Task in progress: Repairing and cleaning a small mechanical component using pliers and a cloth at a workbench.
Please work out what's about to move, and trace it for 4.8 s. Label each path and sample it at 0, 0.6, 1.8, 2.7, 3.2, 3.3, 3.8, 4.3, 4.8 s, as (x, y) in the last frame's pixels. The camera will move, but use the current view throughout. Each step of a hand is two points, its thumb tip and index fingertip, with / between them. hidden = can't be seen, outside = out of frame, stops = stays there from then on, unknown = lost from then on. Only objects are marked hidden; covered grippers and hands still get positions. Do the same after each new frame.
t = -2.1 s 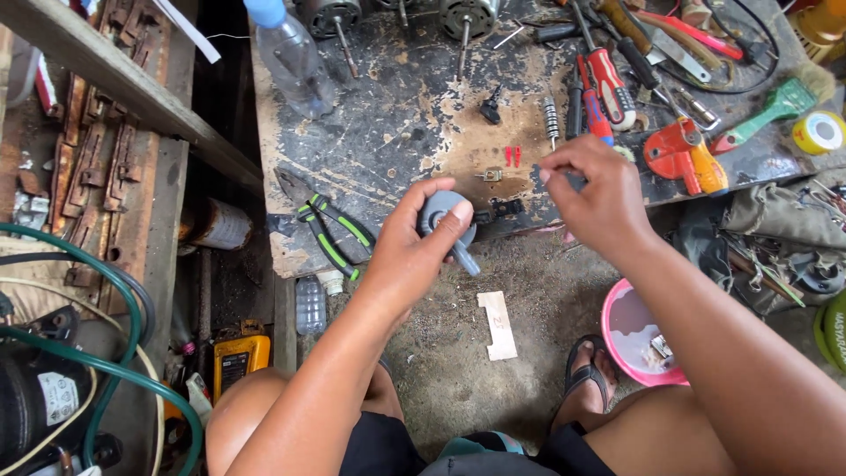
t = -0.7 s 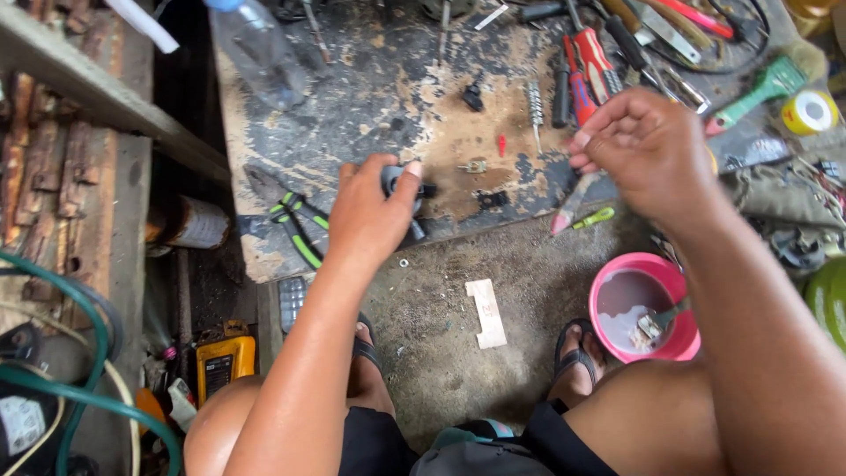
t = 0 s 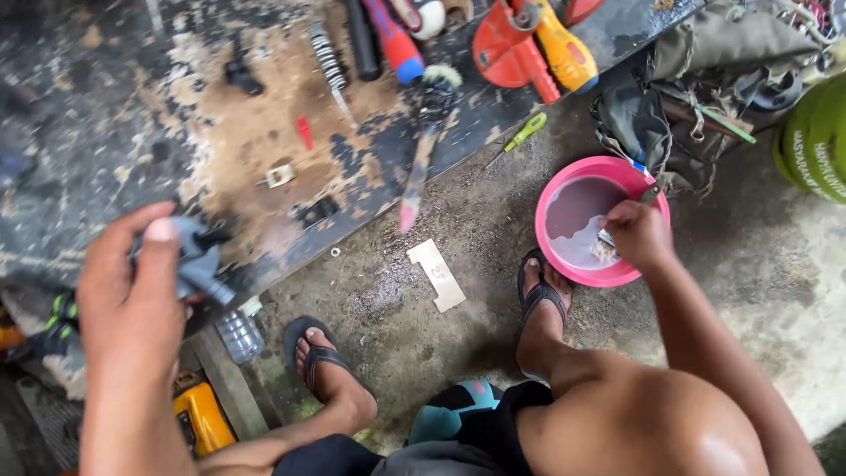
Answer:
gray gas regulator: (182, 257) (102, 294) (106, 306) (106, 304) (107, 297) (109, 296) (103, 300) (143, 264) (157, 256)
left hand: (163, 231)/(172, 207) (321, 307)/(305, 320) (329, 306)/(312, 319) (330, 304)/(312, 318) (330, 304)/(311, 318) (330, 303)/(312, 317) (326, 307)/(310, 319) (114, 229)/(126, 212) (128, 236)/(132, 212)
right hand: (612, 221)/(601, 223) (575, 223)/(572, 210) (568, 214)/(565, 214) (574, 204)/(573, 216) (576, 212)/(572, 207) (577, 213)/(571, 211) (571, 204)/(573, 210) (616, 189)/(620, 187) (603, 221)/(612, 221)

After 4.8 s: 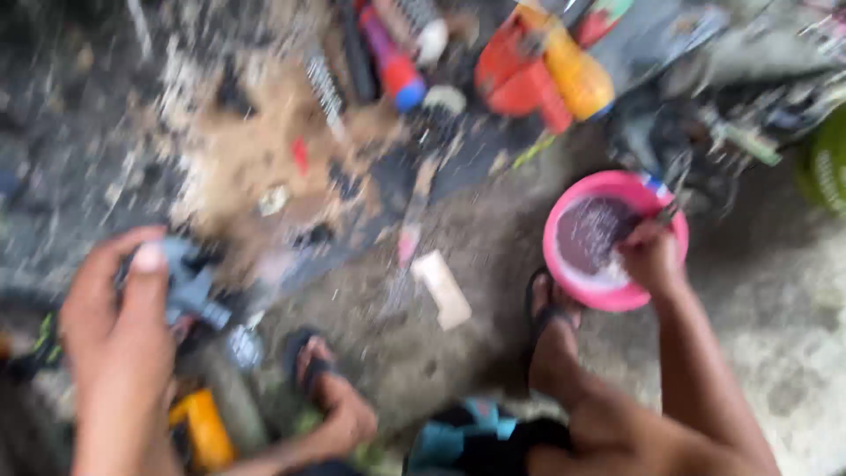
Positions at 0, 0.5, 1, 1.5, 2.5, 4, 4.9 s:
gray gas regulator: (178, 278) (169, 288) (163, 318) (208, 368) (233, 392) (229, 411) (200, 409)
small red plastic pin: hidden hidden (476, 252) (314, 382) (275, 424) hidden hidden
left hand: (153, 259)/(158, 236) (140, 268)/(150, 246) (144, 318)/(162, 277) (223, 392)/(211, 323) (252, 426)/(230, 342) (261, 437)/(193, 364) (236, 428)/(153, 357)
right hand: (620, 246)/(630, 246) (682, 240)/(676, 221) (495, 277)/(502, 271) (335, 399)/(340, 407) (308, 430)/(293, 451) (317, 398)/(305, 405) (294, 386)/(277, 393)

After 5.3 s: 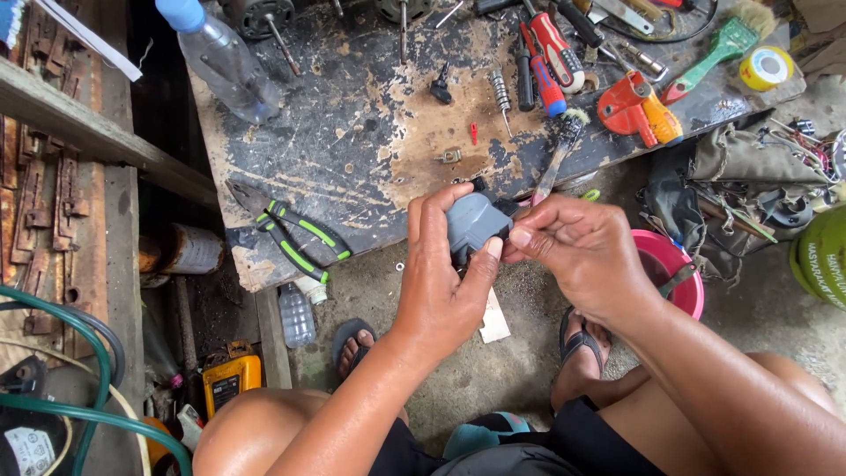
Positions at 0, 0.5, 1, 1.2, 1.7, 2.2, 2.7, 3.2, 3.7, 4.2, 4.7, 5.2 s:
gray gas regulator: (476, 225) (463, 224) (458, 241) (463, 247) (481, 265) (488, 279) (482, 268) (494, 270) (497, 277) (490, 267) (509, 235) (445, 181)
left hand: (491, 242)/(467, 183) (473, 237)/(459, 183) (483, 258)/(463, 205) (491, 263)/(475, 216) (501, 292)/(504, 229) (501, 308)/(514, 249) (506, 306)/(507, 236) (499, 305)/(512, 228) (490, 316)/(526, 236) (492, 299)/(509, 231) (527, 235)/(520, 184) (430, 135)/(426, 124)
right hand: (510, 232)/(512, 236) (498, 249)/(500, 248) (505, 243)/(497, 226) (505, 250)/(502, 248) (515, 260)/(519, 291) (517, 270)/(514, 281) (531, 290)/(537, 294) (534, 275)/(530, 289) (534, 279)/(545, 307) (538, 283)/(529, 275) (584, 265)/(576, 231) (574, 317)/(550, 302)

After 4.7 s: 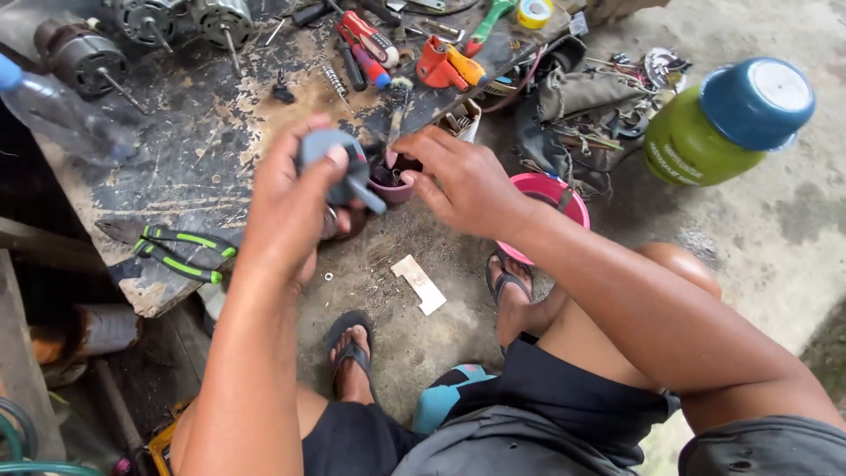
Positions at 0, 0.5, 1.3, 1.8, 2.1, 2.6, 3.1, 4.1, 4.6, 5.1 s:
gray gas regulator: (333, 164) (234, 116) outside outside outside (238, 430) (249, 427) (272, 422) (346, 358) (434, 329)
white cloth rag: hidden hidden outside outside outside (246, 346) (253, 392) (328, 355) (362, 307) (435, 279)
left hand: (339, 154)/(330, 123) (193, 75)/(199, 75) outside/(132, 468) outside outside (215, 443)/(223, 390) (280, 416)/(270, 362) (315, 432)/(232, 400) (395, 354)/(287, 278) (475, 334)/(360, 228)
right hand: (405, 172)/(392, 149) (464, 246)/(440, 241) outside outside outside (312, 381)/(272, 311) (292, 417)/(288, 380) (344, 363)/(316, 326) (338, 312)/(366, 283) (416, 299)/(433, 268)

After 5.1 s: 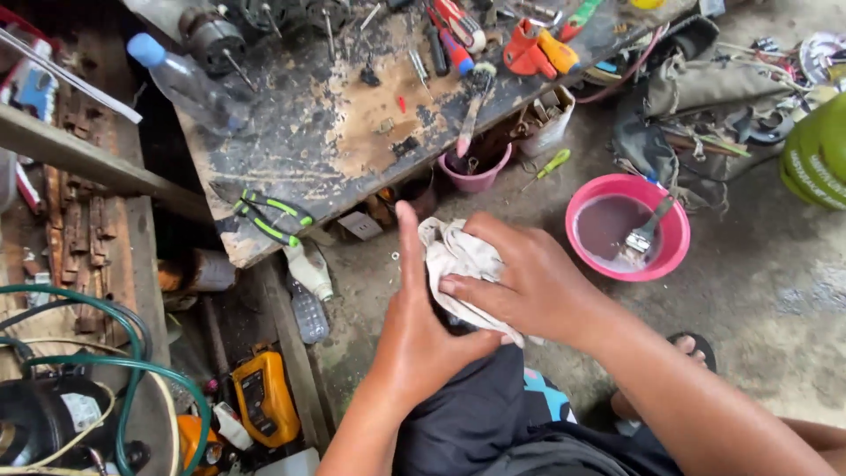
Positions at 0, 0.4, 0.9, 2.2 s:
gray gas regulator: (456, 317) (415, 251) (410, 272) outside
white cloth rag: (465, 268) (506, 233) (480, 260) outside
left hand: (499, 331)/(397, 209) (409, 249)/(402, 226) (391, 261)/(394, 262) outside/(280, 455)
right hand: (444, 285)/(466, 257) (494, 247)/(514, 199) (479, 242)/(489, 226) outside

